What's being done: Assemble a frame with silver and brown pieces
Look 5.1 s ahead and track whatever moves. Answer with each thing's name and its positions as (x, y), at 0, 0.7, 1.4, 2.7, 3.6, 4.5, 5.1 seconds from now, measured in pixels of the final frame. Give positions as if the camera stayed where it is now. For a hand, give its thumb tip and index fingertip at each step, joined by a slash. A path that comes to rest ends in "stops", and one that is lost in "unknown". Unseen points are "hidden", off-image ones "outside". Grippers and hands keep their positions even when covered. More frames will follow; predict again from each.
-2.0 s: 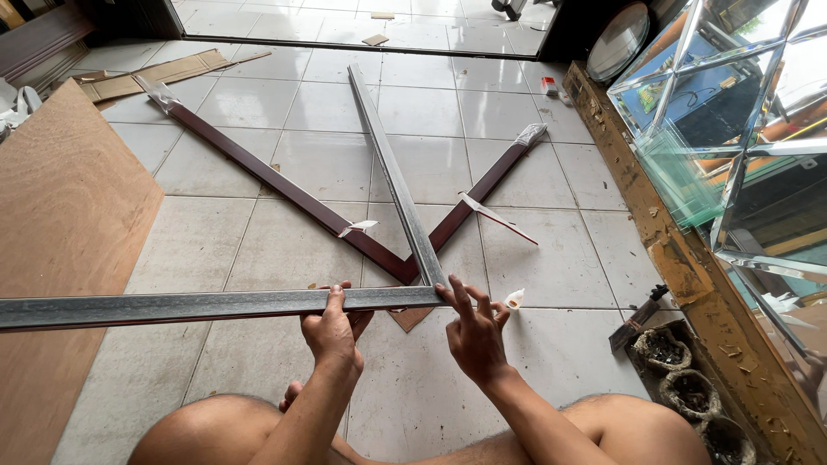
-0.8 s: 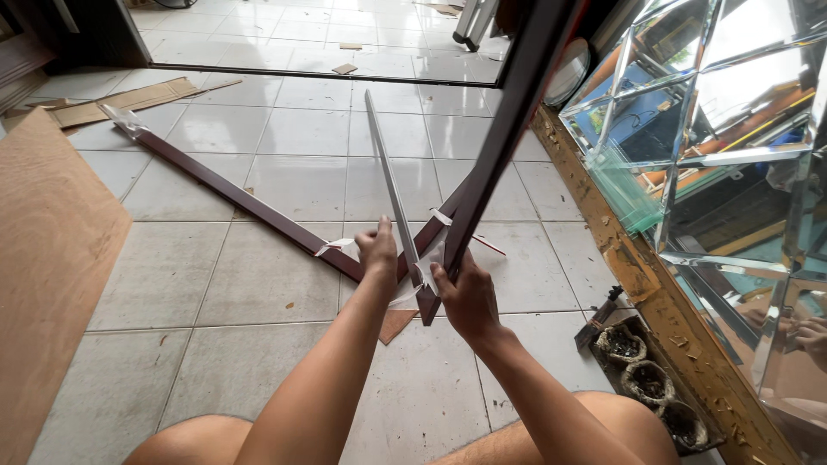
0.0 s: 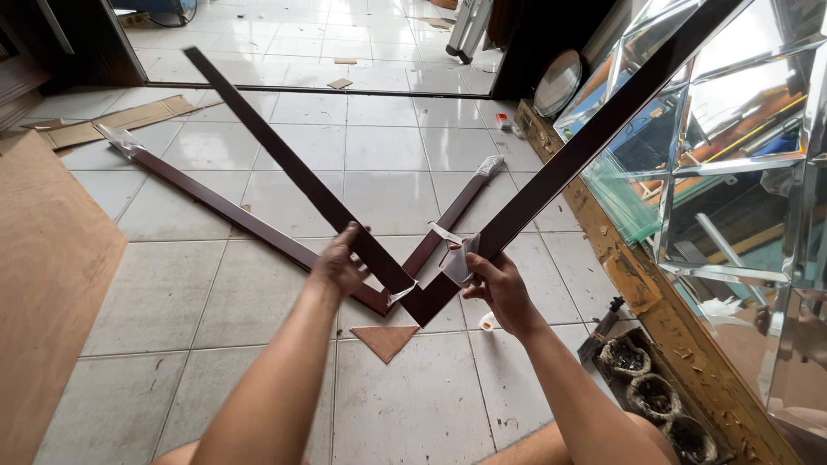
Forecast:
L-shaped brown frame piece with silver back: (421, 307) (442, 292) (518, 236) (493, 287) (390, 367) (396, 378) (398, 360)
L-shaped brown frame piece with loose plastic wrap: (380, 304) (380, 304) (380, 304) (380, 304) (380, 304) (380, 304) (379, 248)
left hand: (358, 220)/(358, 226) (311, 190)/(299, 185) (388, 210)/(369, 212) (292, 206)/(324, 209) (256, 264)/(273, 272) (280, 299)/(259, 304) (410, 278)/(398, 255)
right hand: (465, 252)/(465, 256) (470, 237)/(457, 231) (445, 216)/(436, 225) (406, 249)/(396, 244) (447, 280)/(446, 275) (439, 301)/(452, 295) (482, 348)/(506, 317)

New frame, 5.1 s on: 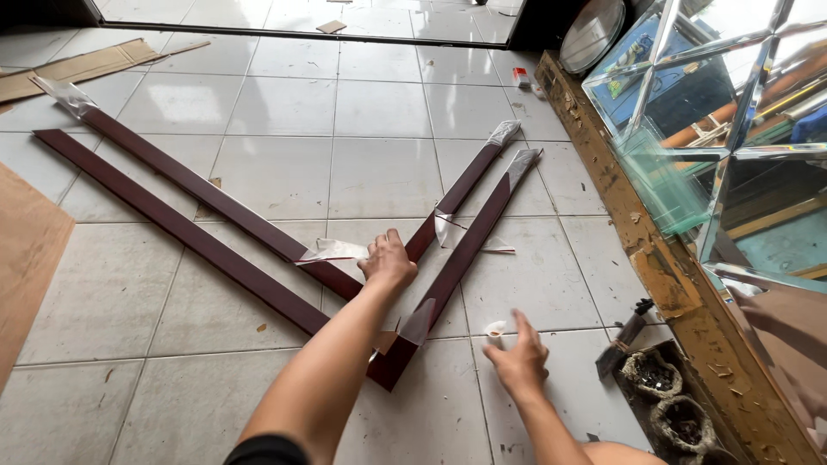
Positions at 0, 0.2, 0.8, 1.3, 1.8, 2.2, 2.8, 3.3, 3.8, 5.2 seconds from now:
L-shaped brown frame piece with loose plastic wrap: (351, 288) (350, 290) (352, 286) (382, 296) (435, 302) (369, 403) (348, 386) (350, 361) (348, 364) (374, 315)
small white glue bottle: (495, 333) (480, 315) (439, 296) (440, 313) (465, 335) (417, 354) (390, 359) (390, 335) (384, 333) (503, 334)
left hand: (407, 265)/(394, 237) (401, 265)/(387, 246) (417, 262)/(400, 235) (443, 258)/(432, 211) (446, 284)/(431, 232) (328, 336)/(283, 308) (250, 365)/(199, 362) (245, 379)/(202, 373) (244, 380)/(206, 375) (393, 285)/(370, 274)
right hand: (487, 347)/(516, 311) (469, 315)/(470, 308) (421, 297)/(425, 292) (426, 307)/(425, 303) (444, 327)/(446, 317) (396, 354)/(397, 341) (384, 377)/(376, 363) (383, 354)/(379, 356) (375, 350)/(364, 343) (409, 348)/(406, 312)

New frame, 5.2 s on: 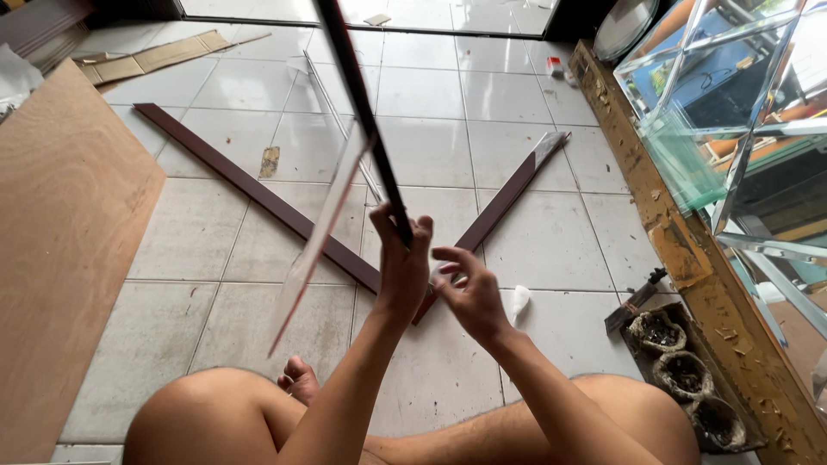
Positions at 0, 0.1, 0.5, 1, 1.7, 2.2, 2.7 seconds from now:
L-shaped brown frame piece with loose plastic wrap: (406, 238) (417, 232) (440, 267) (414, 244) (395, 250) (400, 248) (398, 258)
left hand: (423, 217)/(404, 210) (437, 215)/(418, 211) (385, 210)/(373, 204) (373, 189)/(388, 190) (353, 198)/(350, 221) (368, 204)/(355, 225) (402, 229)/(399, 225)
right hand: (433, 280)/(432, 250) (418, 275)/(419, 262) (438, 240)/(444, 243) (419, 224)/(421, 221) (405, 231)/(409, 233) (411, 236)/(417, 235) (412, 222)/(423, 208)

